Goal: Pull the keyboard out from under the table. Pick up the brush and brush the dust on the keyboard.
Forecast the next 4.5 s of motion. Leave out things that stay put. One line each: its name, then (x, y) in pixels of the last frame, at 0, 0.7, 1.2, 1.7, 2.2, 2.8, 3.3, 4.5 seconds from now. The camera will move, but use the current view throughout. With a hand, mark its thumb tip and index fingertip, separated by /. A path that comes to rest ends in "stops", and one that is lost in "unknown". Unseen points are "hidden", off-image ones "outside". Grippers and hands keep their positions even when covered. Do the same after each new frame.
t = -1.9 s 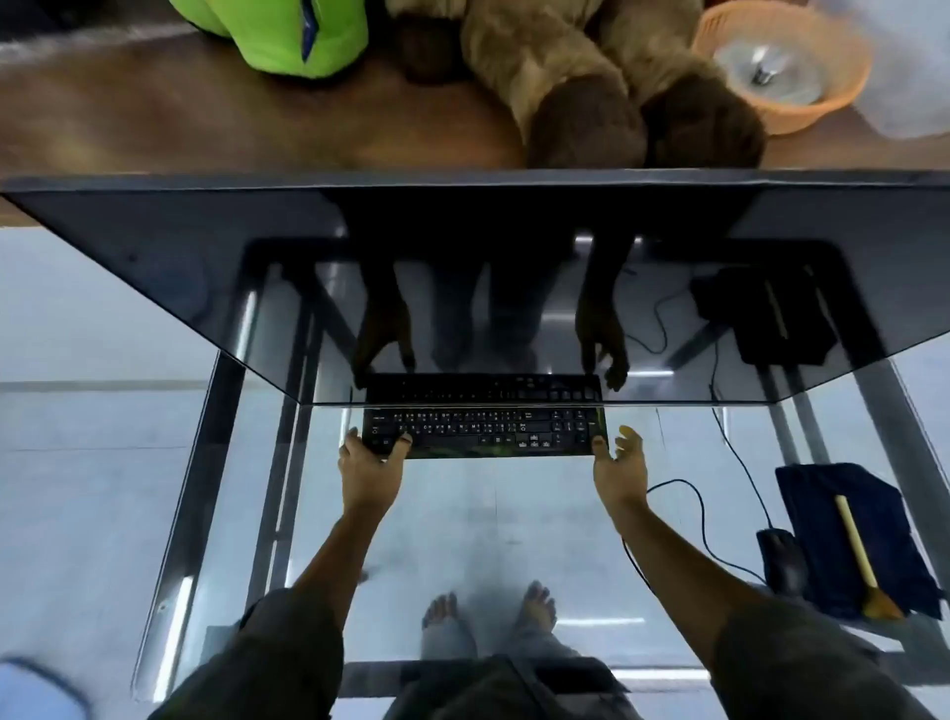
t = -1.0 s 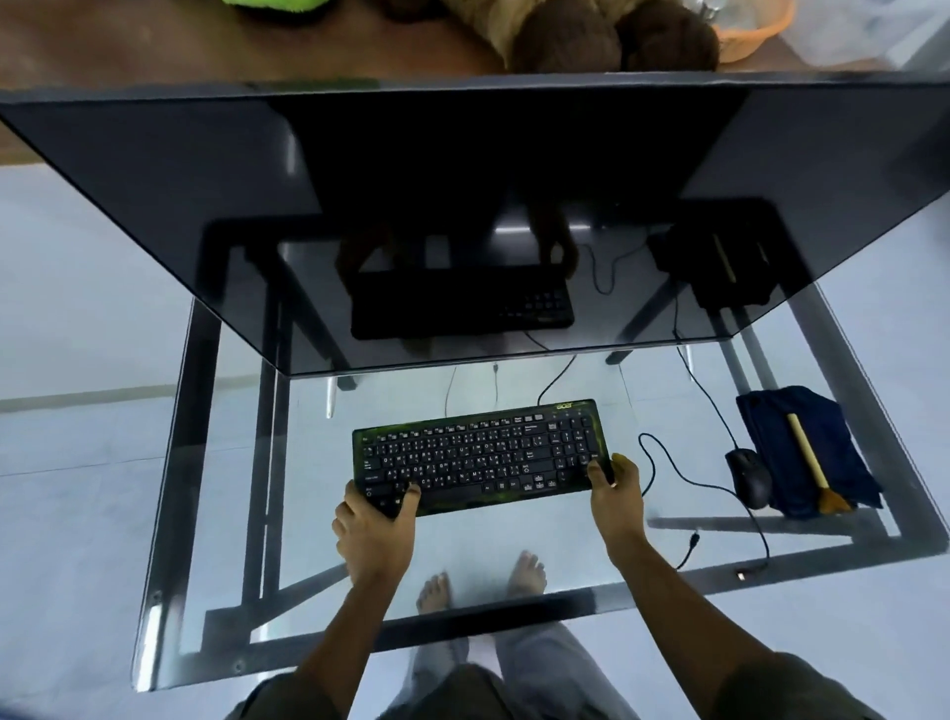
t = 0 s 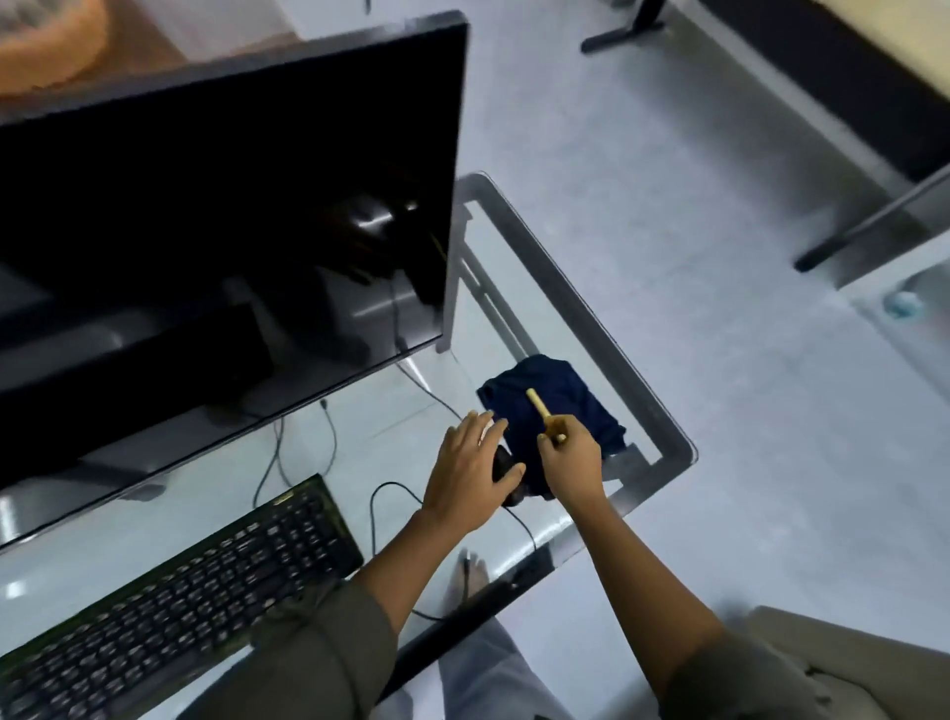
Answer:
small wooden-handled brush: (551, 423) (509, 444) (170, 606) (53, 686) (31, 717) outside outside outside
left hand: (524, 461)/(505, 419) (442, 479)/(425, 435) outside outside outside stops
right hand: (549, 438)/(548, 429) (494, 448)/(503, 448) (128, 631)/(122, 640) outside/(17, 696) outside outside outside outside

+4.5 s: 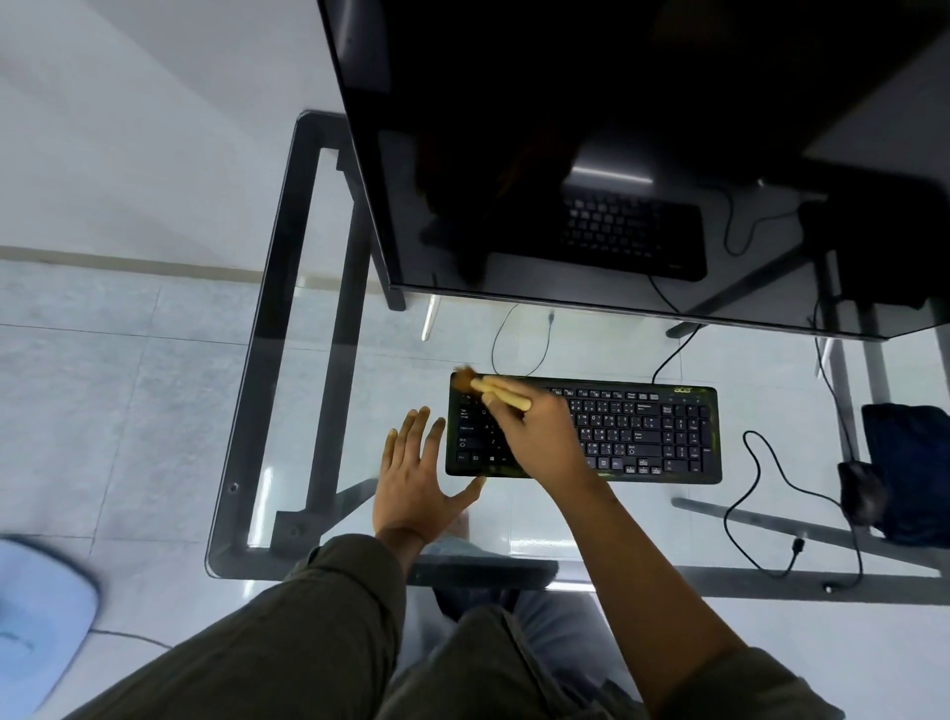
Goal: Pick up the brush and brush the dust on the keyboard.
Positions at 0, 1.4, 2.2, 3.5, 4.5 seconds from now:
small wooden-handled brush: (490, 389) (484, 417) (499, 428) (480, 466) (525, 458)
right hand: (489, 397)/(485, 377) (484, 416)/(481, 404) (493, 434)/(490, 426) (481, 463)/(476, 450) (524, 464)/(517, 455)

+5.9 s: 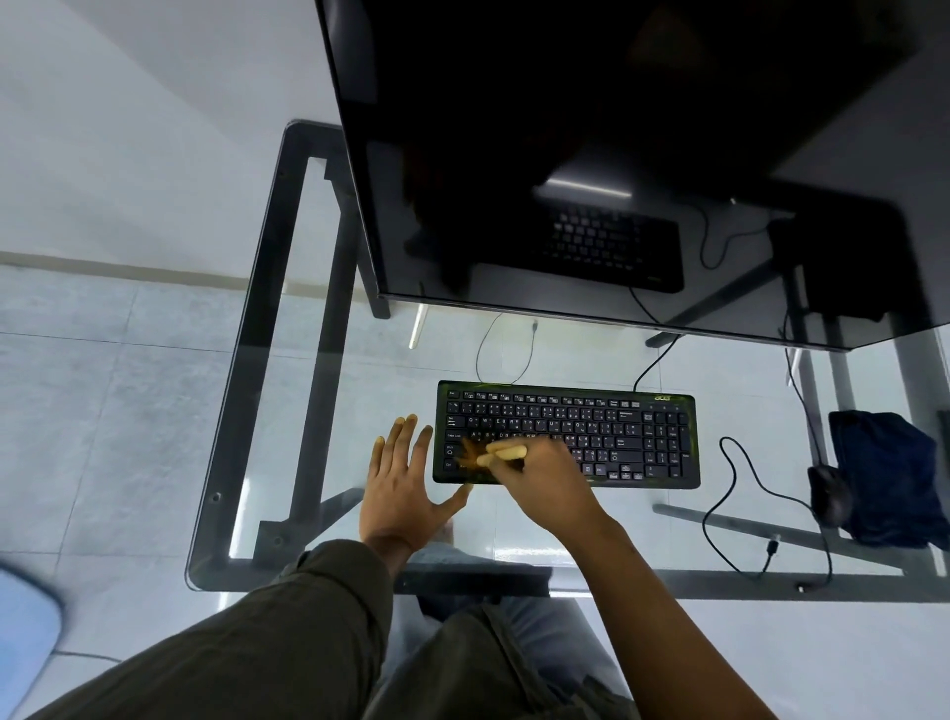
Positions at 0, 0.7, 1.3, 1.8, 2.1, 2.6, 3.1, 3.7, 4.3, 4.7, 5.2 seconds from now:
small wooden-handled brush: (490, 456) (487, 418) (487, 398) (502, 404) (533, 405) (518, 409) (514, 434) (524, 457) (557, 449) (550, 446) (542, 428)
right hand: (491, 448)/(489, 441) (485, 420)/(484, 407) (481, 407)/(482, 386) (509, 406)/(507, 394) (528, 412)/(527, 401) (516, 417)/(513, 405) (517, 434)/(514, 422) (522, 464)/(517, 457) (552, 454)/(546, 452) (544, 453)/(540, 446) (533, 432)/(530, 424)

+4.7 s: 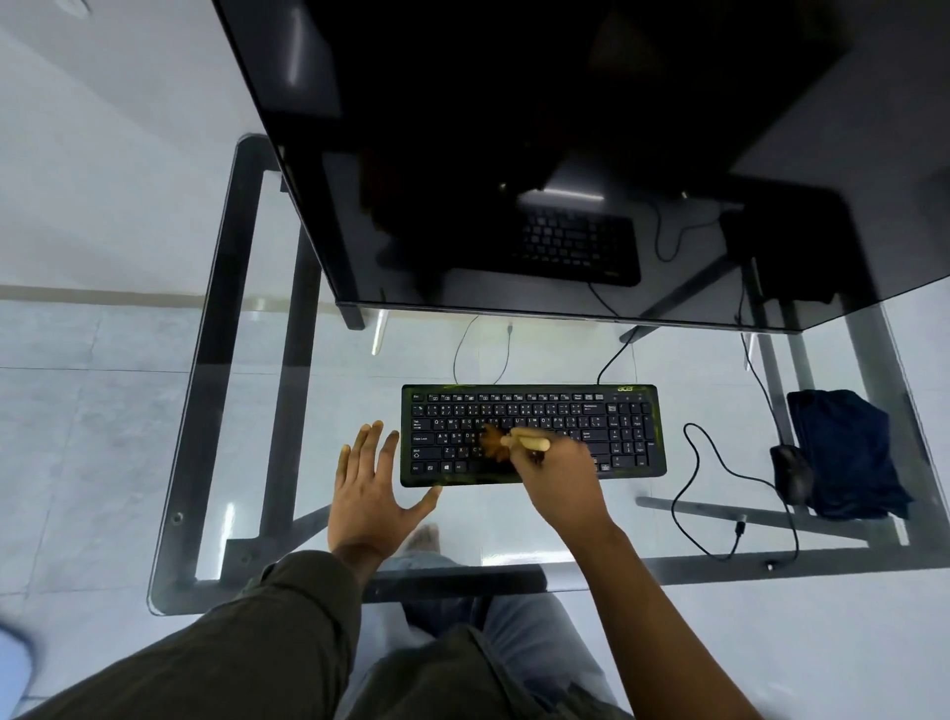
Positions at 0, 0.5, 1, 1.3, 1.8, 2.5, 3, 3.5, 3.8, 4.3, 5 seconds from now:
small wooden-handled brush: (514, 442) (504, 424) (480, 410) (500, 390) (511, 409) (535, 426) (550, 452) (534, 429) (526, 422) (523, 407) (549, 399)
right hand: (507, 449)/(504, 443) (495, 429)/(493, 422) (477, 405)/(478, 400) (488, 400)/(483, 391) (517, 404)/(515, 394) (533, 431)/(528, 427) (552, 445)/(556, 470) (535, 428)/(527, 438) (527, 424)/(522, 442) (517, 410)/(512, 413) (551, 395)/(552, 396)

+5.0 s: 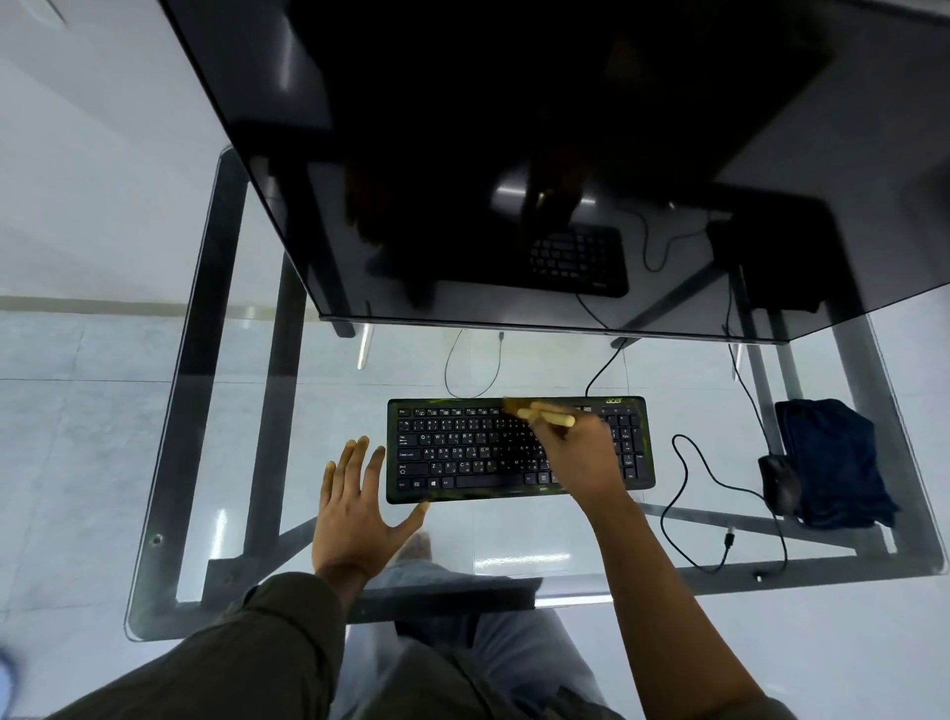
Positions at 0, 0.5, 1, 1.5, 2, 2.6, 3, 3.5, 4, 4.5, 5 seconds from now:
small wooden-handled brush: (536, 414) (528, 442) (554, 444) (555, 460) (568, 464) (564, 469) (545, 450) (536, 430) (551, 410) (538, 415) (599, 418)
right hand: (538, 411)/(539, 411) (542, 436)/(535, 438) (554, 448)/(545, 444) (573, 454)/(569, 475) (571, 466)/(560, 477) (570, 469)/(559, 471) (551, 446)/(545, 452) (546, 424)/(545, 424) (547, 412)/(545, 412) (555, 414)/(548, 407) (599, 419)/(596, 419)

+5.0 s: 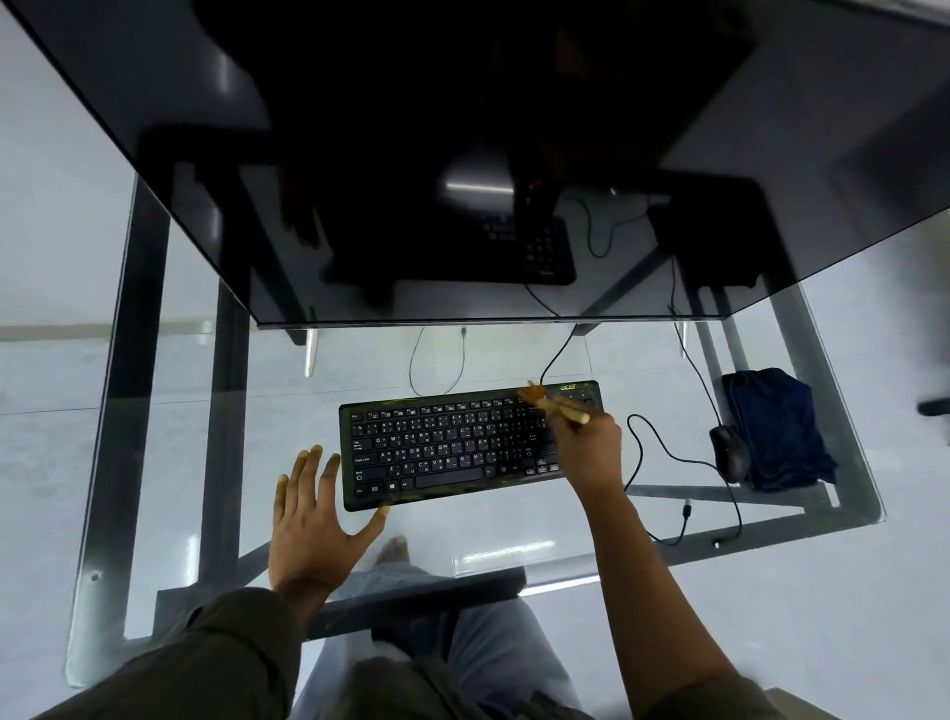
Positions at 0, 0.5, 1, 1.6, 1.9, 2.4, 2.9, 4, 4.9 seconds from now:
small wooden-handled brush: (552, 405) (556, 416) (568, 436) (564, 463) (570, 452) (555, 434) (552, 423) (594, 398) (620, 407)
right hand: (552, 406)/(550, 407) (559, 418)/(550, 427) (568, 436)/(556, 451) (573, 457)/(569, 477) (575, 447)/(568, 467) (555, 434)/(542, 445) (546, 427)/(534, 438) (591, 402)/(582, 398) (615, 411)/(603, 417)

